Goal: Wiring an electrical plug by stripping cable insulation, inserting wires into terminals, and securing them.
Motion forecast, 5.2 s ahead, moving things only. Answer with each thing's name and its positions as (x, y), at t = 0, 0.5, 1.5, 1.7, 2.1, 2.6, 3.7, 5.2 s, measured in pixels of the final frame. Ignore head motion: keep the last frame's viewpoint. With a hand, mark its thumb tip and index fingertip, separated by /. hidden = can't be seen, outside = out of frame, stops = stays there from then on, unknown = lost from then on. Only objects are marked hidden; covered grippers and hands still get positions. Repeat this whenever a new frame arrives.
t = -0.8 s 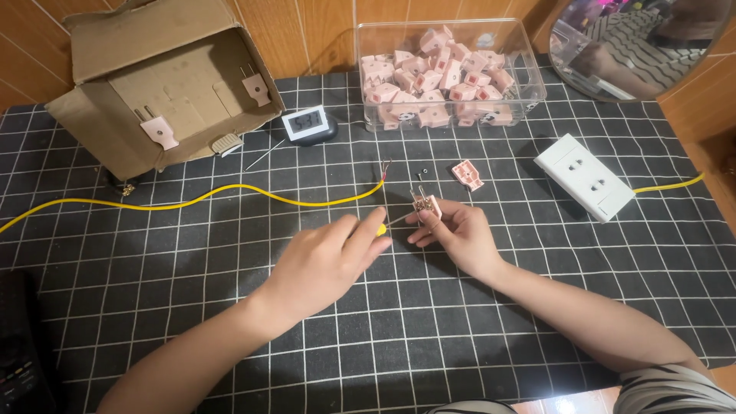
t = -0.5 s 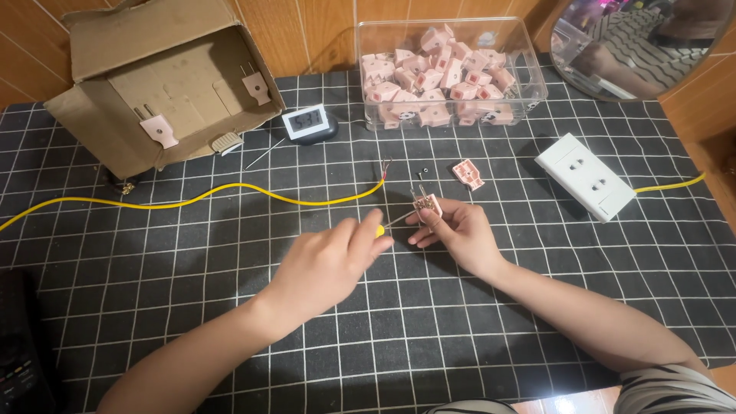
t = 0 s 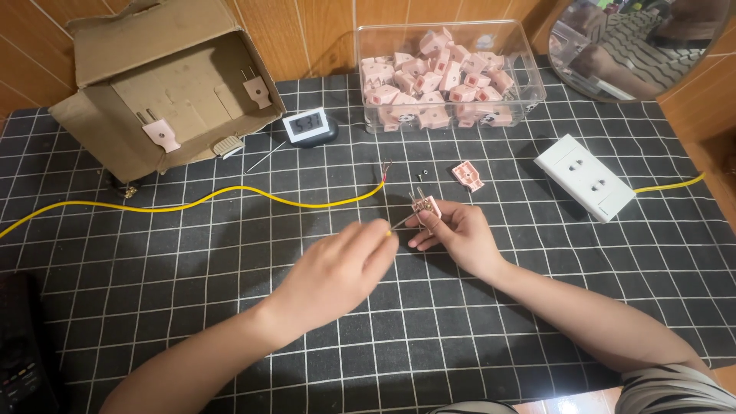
yellow-handled screwdriver: (390, 231) (380, 222) (363, 203) (353, 207) stops
pink plug body with metal prongs: (427, 208) (436, 198) (450, 183) (428, 230) (420, 243) (417, 217) (407, 233) (432, 203)
pink plug cover: (467, 175) (467, 175) (458, 198) (411, 231) (399, 240) (397, 230) (400, 231) (429, 200)
left hand: (386, 248)/(397, 227) (377, 229)/(387, 225) (374, 218)/(383, 197) (407, 257)/(402, 216) (408, 263)/(400, 219) (401, 250)/(395, 207) (405, 254)/(411, 233) (380, 238)/(387, 231)
right hand: (420, 212)/(409, 217) (433, 201)/(425, 211) (446, 192)/(442, 202) (424, 223)/(414, 243) (418, 231)/(413, 254) (416, 215)/(403, 222) (401, 247)/(391, 223) (432, 195)/(416, 199)

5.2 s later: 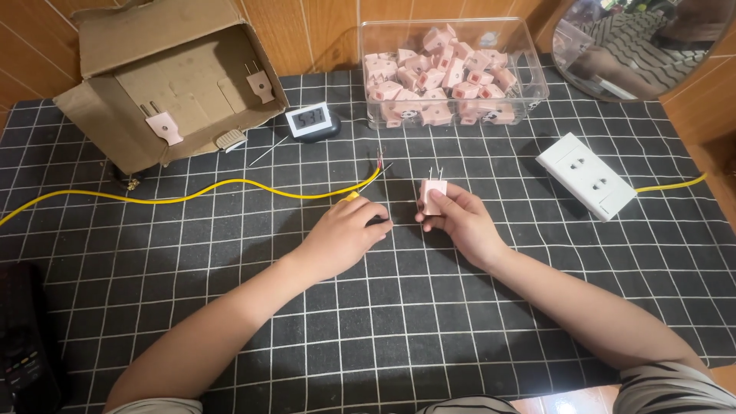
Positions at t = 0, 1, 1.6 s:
pink plug body with metal prongs: (434, 198) (414, 212) (403, 226)
pink plug cover: (430, 194) (412, 208) (397, 223)
left hand: (381, 232)/(388, 226) (385, 218)/(391, 210) (399, 233)/(392, 218)
right hand: (433, 190)/(418, 194) (411, 222)/(404, 206) (400, 247)/(390, 220)

